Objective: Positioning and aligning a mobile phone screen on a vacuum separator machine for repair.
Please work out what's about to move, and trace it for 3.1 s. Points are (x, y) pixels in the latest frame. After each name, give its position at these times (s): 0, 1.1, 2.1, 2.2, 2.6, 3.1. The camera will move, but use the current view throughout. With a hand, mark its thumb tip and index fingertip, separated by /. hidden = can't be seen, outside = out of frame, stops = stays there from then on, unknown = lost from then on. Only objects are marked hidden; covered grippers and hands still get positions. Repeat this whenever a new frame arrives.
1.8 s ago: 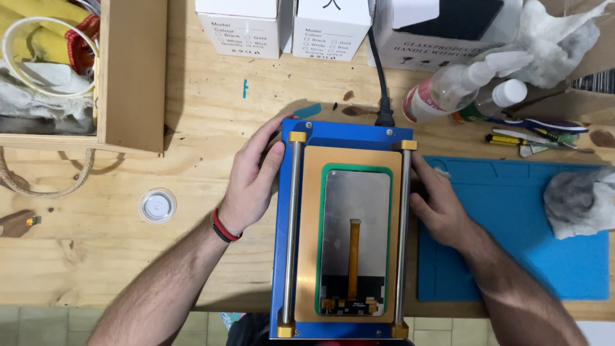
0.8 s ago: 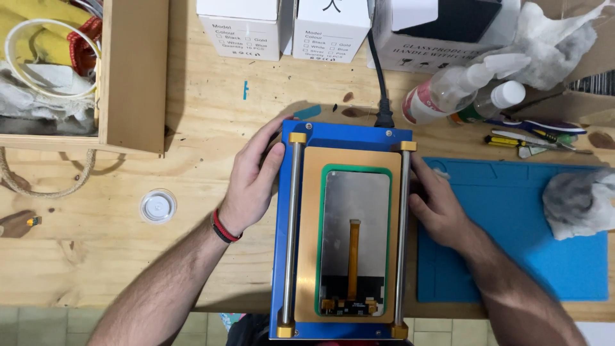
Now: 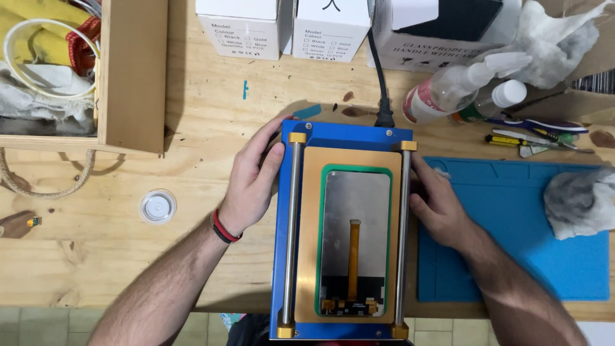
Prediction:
left hand: (277, 143)/(289, 111) (277, 143)/(290, 112) (272, 142)/(282, 119) (258, 142)/(265, 114) outside/(393, 235) (419, 283)/(392, 191)

